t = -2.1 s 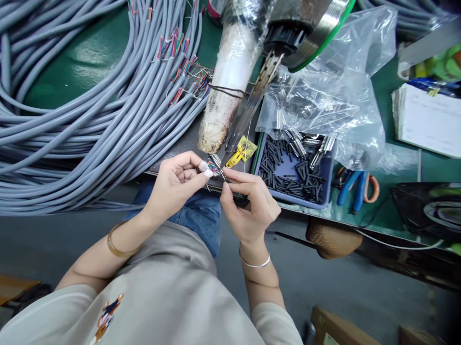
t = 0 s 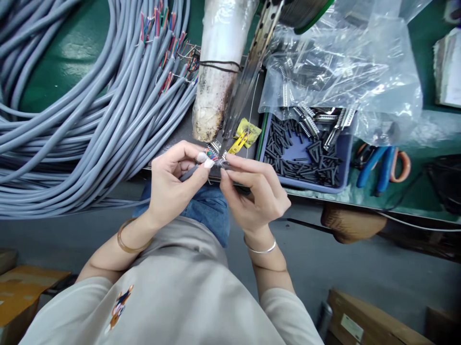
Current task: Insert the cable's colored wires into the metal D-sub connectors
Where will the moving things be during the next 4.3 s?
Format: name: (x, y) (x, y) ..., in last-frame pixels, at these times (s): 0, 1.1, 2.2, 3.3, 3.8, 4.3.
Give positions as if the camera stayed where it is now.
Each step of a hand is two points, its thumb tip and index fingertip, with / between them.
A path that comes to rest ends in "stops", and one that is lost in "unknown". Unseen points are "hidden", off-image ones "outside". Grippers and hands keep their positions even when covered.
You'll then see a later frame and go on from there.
grey cable with metal D-sub connector: (215, 155) (215, 158) (218, 170) (221, 207) (219, 182) (218, 181)
thin silver solder wire: (254, 117) (254, 112) (288, 170) (287, 112) (251, 168) (253, 157)
small black heat-shrink sleeve: hidden hidden hidden (288, 147) (234, 195) (223, 196)
left hand: (222, 163)/(208, 167) (214, 170)/(206, 173) (208, 186)/(216, 184) (216, 218)/(208, 213) (215, 199)/(216, 196) (213, 196)/(216, 199)
right hand: (222, 171)/(223, 178) (224, 173)/(224, 184) (283, 220)/(269, 210) (282, 141)/(295, 148) (242, 199)/(234, 199) (233, 193)/(227, 195)

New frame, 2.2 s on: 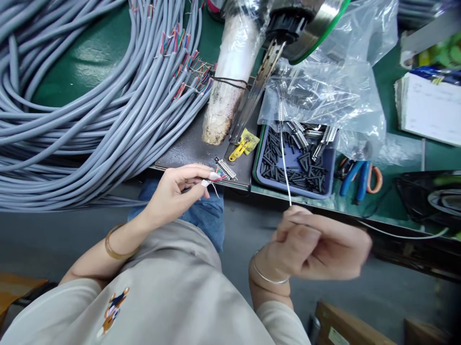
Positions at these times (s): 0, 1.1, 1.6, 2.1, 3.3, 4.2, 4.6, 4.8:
grey cable with metal D-sub connector: (223, 171) (227, 203) (224, 181) (223, 181) (213, 175) (219, 163) (222, 157) (223, 156)
thin silver solder wire: (285, 172) (283, 126) (254, 169) (256, 160) (275, 168) (253, 138) (253, 126) (251, 127)
small black heat-shrink sleeve: hidden (283, 156) (238, 194) (227, 194) hidden hidden hidden hidden
left hand: (214, 185)/(221, 183) (223, 213)/(214, 209) (220, 197)/(220, 194) (217, 195)/(219, 197) (218, 190)/(205, 191) (219, 173)/(208, 176) (221, 165)/(209, 168) (224, 162)/(209, 167)
right hand: (281, 216)/(269, 207) (278, 150)/(289, 157) (245, 196)/(238, 197) (237, 192)/(231, 194) (296, 211)/(330, 198) (229, 179)/(229, 184) (229, 172)/(231, 177) (230, 170)/(229, 174)

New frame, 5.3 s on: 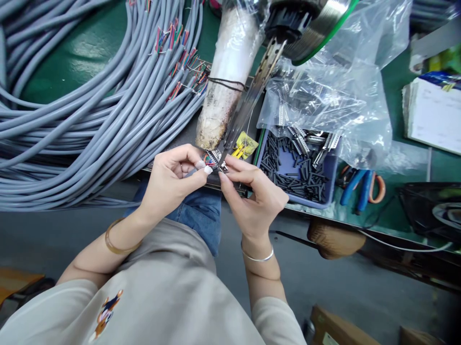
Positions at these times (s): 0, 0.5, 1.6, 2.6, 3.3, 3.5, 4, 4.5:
grey cable with metal D-sub connector: (215, 162) (213, 162) (212, 166) (216, 166) (185, 196) (179, 198) stops
grey cable with exposed colored wires: hidden hidden hidden hidden hidden hidden (69, 128) (61, 202)
thin silver solder wire: (248, 129) (248, 128) (264, 150) (244, 136) (274, 184) (253, 168) (266, 205) (453, 331)
left hand: (216, 169)/(200, 173) (213, 173)/(199, 177) (212, 180)/(195, 180) (217, 180)/(200, 176) (187, 201)/(191, 205) (143, 130)/(140, 120) (63, 135)/(68, 131) (99, 235)/(126, 176)
right hand: (221, 176)/(221, 181) (220, 175)/(220, 183) (257, 194)/(257, 186) (231, 182)/(234, 182) (283, 226)/(310, 224) (251, 206)/(255, 211) (273, 228)/(287, 244) unknown

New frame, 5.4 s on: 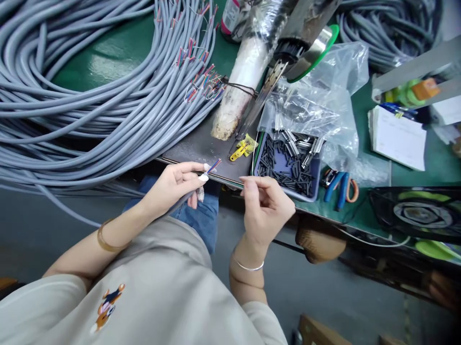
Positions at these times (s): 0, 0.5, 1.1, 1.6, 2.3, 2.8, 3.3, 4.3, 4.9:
grey cable with exposed colored wires: (205, 173) (216, 177) (216, 173) (219, 181) (238, 205) (264, 304) (132, 229) (214, 198) (217, 183)
thin silver solder wire: (253, 158) (253, 154) (256, 156) (254, 156) (277, 173) (286, 182) (281, 179) (247, 159) (248, 159)
left hand: (214, 180)/(211, 174) (220, 187)/(221, 179) (219, 175)/(216, 179) (232, 180)/(216, 192) (237, 209)/(238, 208) (256, 299)/(241, 314) (149, 222)/(143, 230) (219, 196)/(213, 209) (216, 189)/(216, 194)
right hand: (246, 180)/(238, 183) (225, 177)/(223, 179) (236, 176)/(231, 181) (228, 177)/(225, 183) (345, 194)/(316, 200) (359, 207)/(329, 210) (339, 198)/(314, 203) (218, 190)/(215, 196) (224, 184)/(218, 187)

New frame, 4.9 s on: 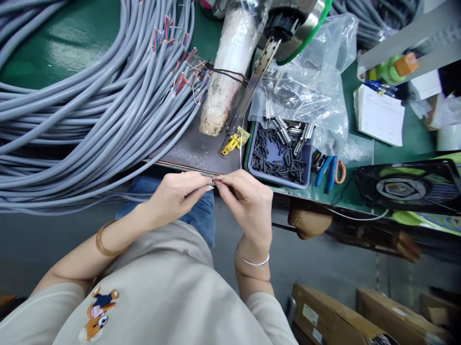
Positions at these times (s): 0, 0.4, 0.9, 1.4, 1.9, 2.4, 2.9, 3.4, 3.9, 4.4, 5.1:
grey cable with exposed colored wires: (210, 181) (201, 177) (205, 180) (209, 183) (210, 181) (211, 183) (207, 177) (209, 179) (208, 177) (208, 180) (209, 181)
left hand: (210, 188)/(210, 193) (207, 181)/(202, 187) (216, 191)/(208, 189) (211, 190)/(211, 193) (209, 185)/(211, 188) (211, 188)/(214, 189) (216, 180)/(210, 180) (219, 187)/(210, 185) (217, 178)/(206, 178) (219, 185)/(205, 185) (225, 186)/(208, 188)
right hand: (217, 182)/(211, 185) (226, 176)/(222, 180) (211, 182)/(208, 183) (216, 184)/(211, 185) (216, 182)/(213, 180) (218, 182)/(214, 182) (211, 180)/(211, 183) (216, 178)/(214, 178) (215, 180)/(214, 183) (215, 181)/(213, 184) (214, 180)/(214, 188)

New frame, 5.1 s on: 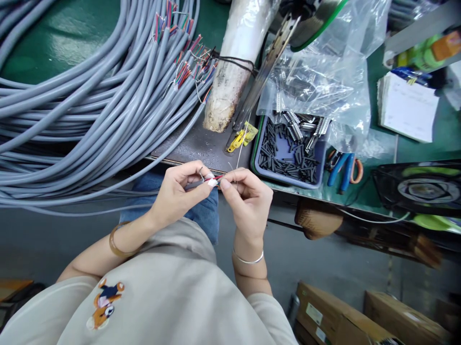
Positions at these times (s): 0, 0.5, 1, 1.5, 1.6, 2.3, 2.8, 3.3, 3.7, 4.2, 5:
grey cable with exposed colored wires: (213, 180) (213, 177) (207, 172) (212, 181) (211, 182) (166, 196) (185, 189) (205, 179) (209, 184) (213, 194) (193, 173)
thin silver solder wire: (240, 151) (244, 152) (240, 156) (240, 155) (239, 155) (246, 163) (253, 169) (245, 158) (238, 158) (316, 160) (291, 106)
left hand: (230, 186)/(211, 188) (225, 181)/(211, 182) (218, 174)/(205, 175) (226, 192)/(210, 186) (226, 195)/(210, 189) (164, 196)/(161, 200) (190, 191)/(177, 190) (213, 182)/(202, 183) (219, 191)/(205, 186) (220, 196)/(218, 205) (199, 175)/(188, 177)
right hand: (218, 179)/(218, 187) (221, 182)/(218, 186) (215, 185)/(213, 191) (215, 181)/(212, 180) (216, 182)/(213, 185) (251, 196)/(245, 186) (251, 187)/(263, 173) (235, 185)/(239, 188) (226, 191)/(229, 196) (299, 183)/(299, 188) (306, 138)/(301, 142)

